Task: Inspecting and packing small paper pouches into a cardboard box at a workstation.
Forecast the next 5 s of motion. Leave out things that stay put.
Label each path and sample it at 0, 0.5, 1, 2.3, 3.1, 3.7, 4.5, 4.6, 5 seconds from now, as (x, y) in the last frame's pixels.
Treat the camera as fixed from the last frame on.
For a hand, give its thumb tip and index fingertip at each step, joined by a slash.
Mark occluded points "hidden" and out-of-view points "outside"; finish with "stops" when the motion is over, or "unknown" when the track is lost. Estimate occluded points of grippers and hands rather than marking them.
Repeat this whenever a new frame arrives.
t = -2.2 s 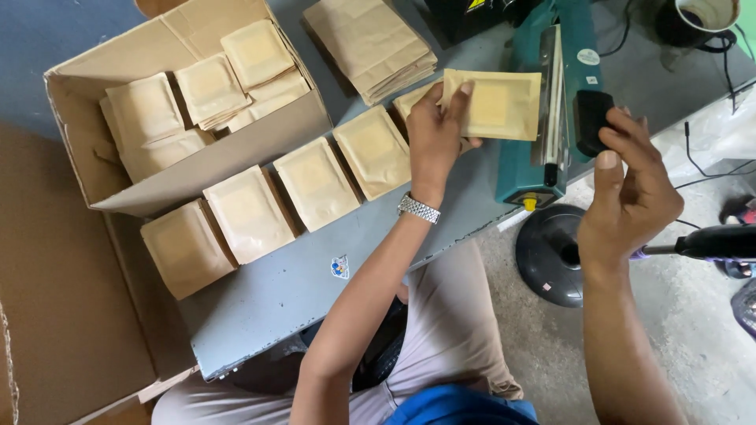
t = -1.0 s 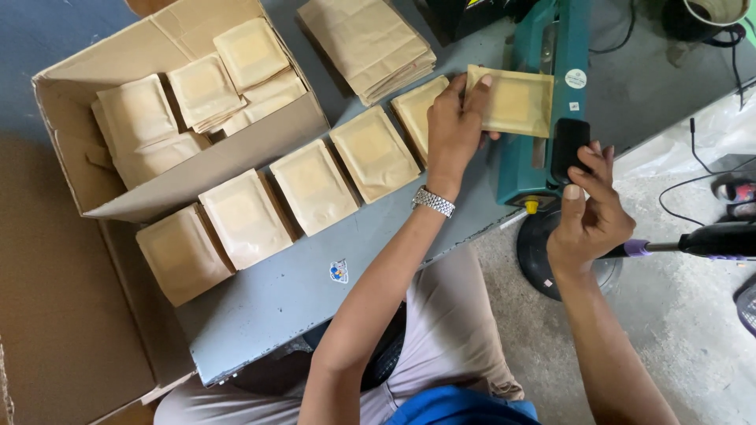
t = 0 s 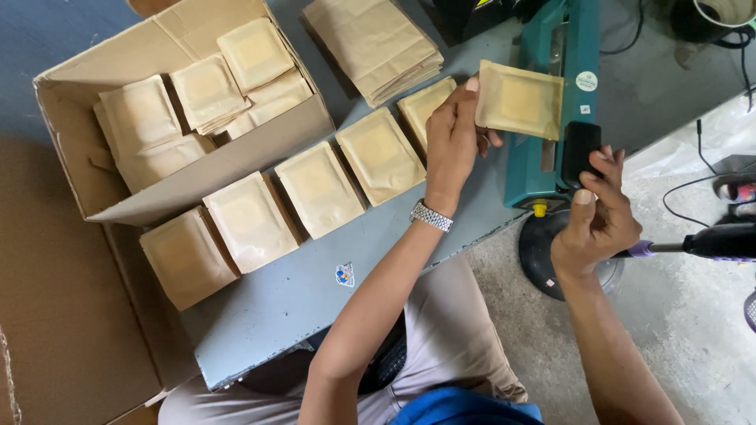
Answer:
tan paper pouch: (520, 100) (519, 100) (520, 101) (526, 111) (458, 131) (339, 168) (213, 196) (208, 187) (214, 187)
teal heat sealer with black-handled lever: (562, 104) (562, 103) (563, 100) (561, 106) (527, 137) stops
left hand: (472, 88)/(494, 92) (472, 89)/(490, 82) (475, 91)/(492, 91) (512, 129)/(491, 90) (433, 162)/(427, 140) (338, 220)/(315, 197) (166, 172)/(176, 186) (161, 169)/(173, 183) (153, 169)/(173, 177)
right hand: (588, 189)/(584, 177) (588, 192)/(585, 177) (590, 192)/(586, 177) (593, 206)/(588, 186) (631, 194)/(651, 162) (367, 149)/(362, 123) (181, 164)/(203, 164) (183, 152)/(204, 156) (217, 139)/(235, 155)

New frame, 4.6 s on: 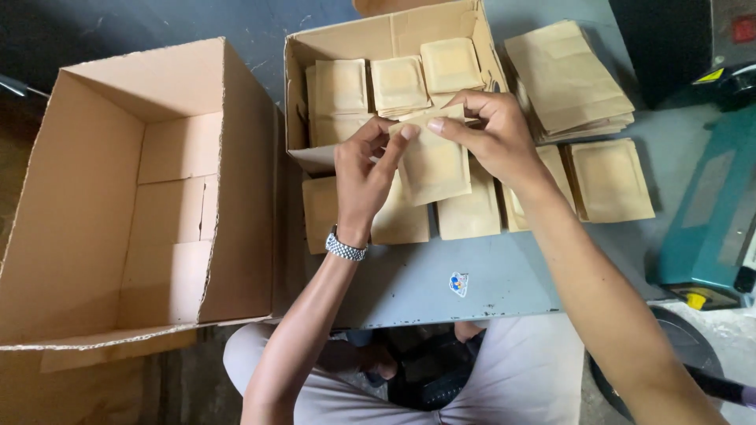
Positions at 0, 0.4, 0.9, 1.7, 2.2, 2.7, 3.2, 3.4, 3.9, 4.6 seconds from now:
tan paper pouch: (432, 157) (426, 159) (420, 169) (413, 171) (414, 176) (412, 170) (420, 177) (414, 172) stops
left hand: (407, 130)/(405, 145) (392, 129)/(400, 140) (388, 143)/(398, 166) (386, 147)/(390, 164) (395, 152)/(398, 160) (381, 146)/(387, 156) (394, 152)/(395, 151) (383, 148)/(387, 149) (378, 147)/(381, 149) (372, 146)/(382, 159)
right hand: (431, 122)/(442, 131) (445, 122)/(451, 140) (441, 124)/(444, 144) (434, 133)/(436, 137) (416, 151)/(420, 149) (436, 135)/(442, 139) (419, 155)/(424, 149) (425, 145)/(432, 141) (420, 146)/(427, 140) (442, 128)/(442, 143)

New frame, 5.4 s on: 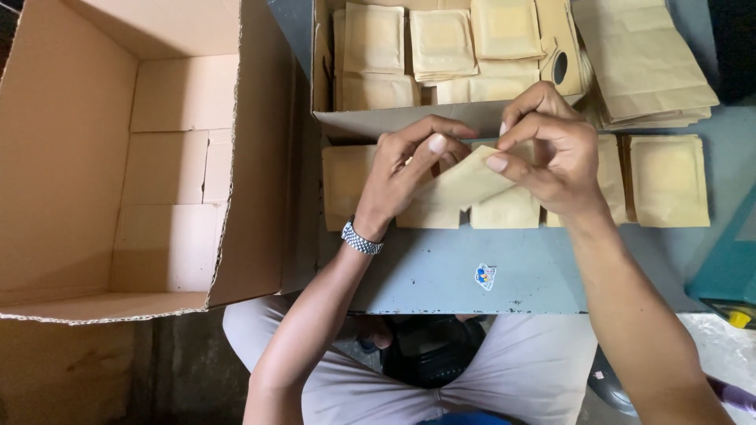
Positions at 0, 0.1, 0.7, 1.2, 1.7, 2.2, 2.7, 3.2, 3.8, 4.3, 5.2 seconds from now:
tan paper pouch: (464, 183) (468, 180) (451, 163) (459, 159) (457, 154) (428, 127) (437, 136) (445, 144) (458, 151) (461, 120) (472, 71)
left hand: (452, 142)/(472, 129) (463, 152)/(471, 132) (439, 133)/(434, 138) (431, 128)/(424, 137) (433, 129)/(429, 126) (370, 111)/(387, 116) (387, 114)/(400, 117) (397, 121)/(407, 124) (413, 126)/(418, 130) (414, 118)/(426, 106) (436, 130)/(427, 93)
right hand: (488, 157)/(495, 149) (484, 155)/(492, 148) (483, 135)/(494, 131) (507, 113)/(512, 125) (503, 121)/(515, 132) (462, 149)/(473, 150) (469, 144)/(477, 154) (467, 145)/(479, 151) (491, 121)/(494, 146) (482, 131)/(490, 156) (494, 119)/(507, 82)

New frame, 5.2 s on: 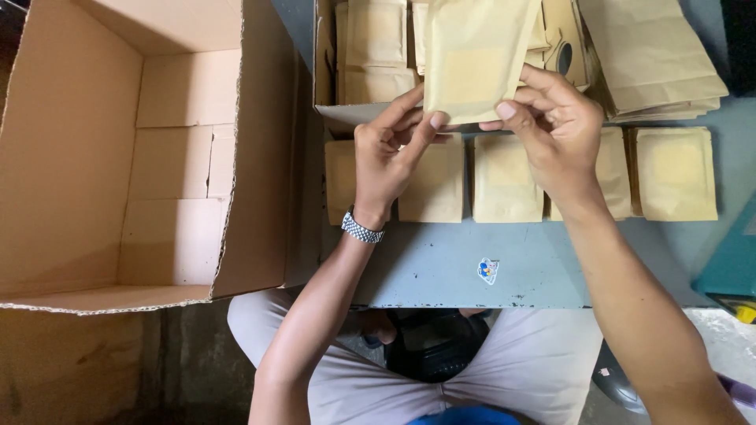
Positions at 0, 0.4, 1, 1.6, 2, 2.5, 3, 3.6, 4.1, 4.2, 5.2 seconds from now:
tan paper pouch: (475, 61) (481, 75) (469, 136) (467, 144) (496, 121) (510, 178) stops
left hand: (438, 121)/(429, 84) (442, 118)/(444, 108) (449, 122)/(439, 93) (425, 113)/(439, 121) (440, 120)/(440, 114) (436, 167)/(452, 149) (453, 177)/(456, 157) (485, 216)/(486, 156) (495, 226)/(498, 163) (494, 226)/(496, 165) (492, 231)/(506, 151)
right hand: (496, 110)/(510, 73) (491, 115)/(519, 105) (510, 103)/(505, 86) (498, 101)/(491, 97) (505, 103)/(542, 40) (519, 161)/(516, 154) (505, 163)/(503, 154) (509, 164)/(505, 152) (509, 163)/(507, 152) (509, 163)/(509, 153) (501, 234)/(511, 148)

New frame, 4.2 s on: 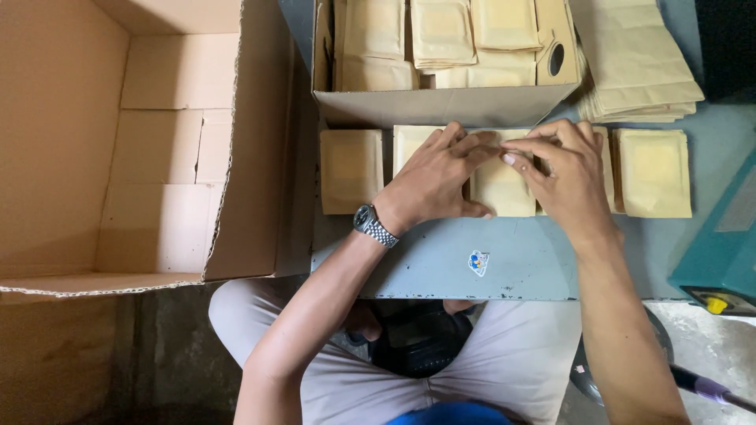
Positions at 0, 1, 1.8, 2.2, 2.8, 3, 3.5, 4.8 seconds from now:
tan paper pouch: (503, 175) (503, 170) (480, 190) stops
left hand: (490, 216)/(493, 157) (487, 222)/(503, 143) (408, 91)/(409, 75) (402, 96)/(406, 83) (400, 108)/(400, 96) (399, 109)/(402, 97) (402, 109)/(405, 94) (407, 107)/(408, 94)
right hand: (506, 155)/(506, 145) (496, 225)/(507, 141) (535, 147)/(543, 138) (544, 102)/(545, 91) (475, 88)/(447, 91) (467, 90)/(442, 94) (474, 92)/(434, 91) (481, 87)/(463, 101)

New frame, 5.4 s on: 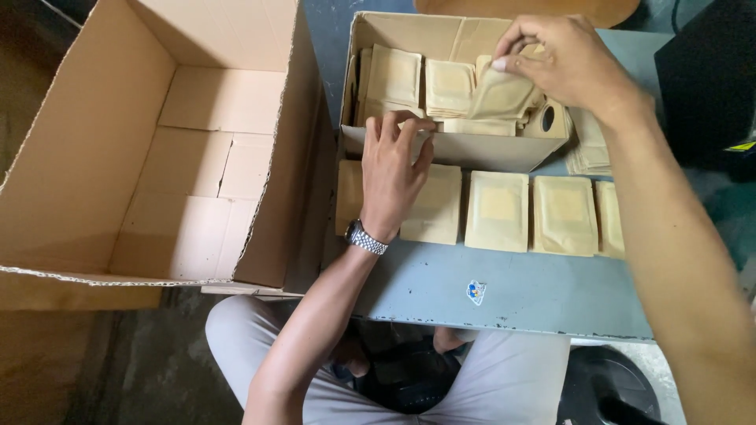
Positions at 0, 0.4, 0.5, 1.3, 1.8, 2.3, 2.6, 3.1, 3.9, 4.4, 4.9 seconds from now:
tan paper pouch: (501, 91) (485, 90) (468, 113) (464, 146) (463, 144) (453, 141) (438, 133) (426, 128) (450, 147) (454, 148) (424, 126)
left hand: (425, 136)/(428, 125) (428, 130)/(418, 103) (418, 127)/(416, 118) (414, 132)/(419, 131) (416, 131)/(419, 133) (411, 125)/(414, 124) (382, 122)/(391, 120) (369, 118)/(377, 117) (403, 123)/(408, 121) (405, 129)/(410, 126) (360, 119)/(370, 116)
right hand: (498, 70)/(498, 60) (533, 55)/(557, 30) (515, 78)/(540, 53) (520, 119)/(508, 145) (518, 125)/(511, 144) (500, 128)/(498, 154) (483, 138)/(478, 167) (474, 142)/(473, 172) (506, 124)/(498, 142) (524, 121)/(501, 134) (463, 143)/(466, 163)

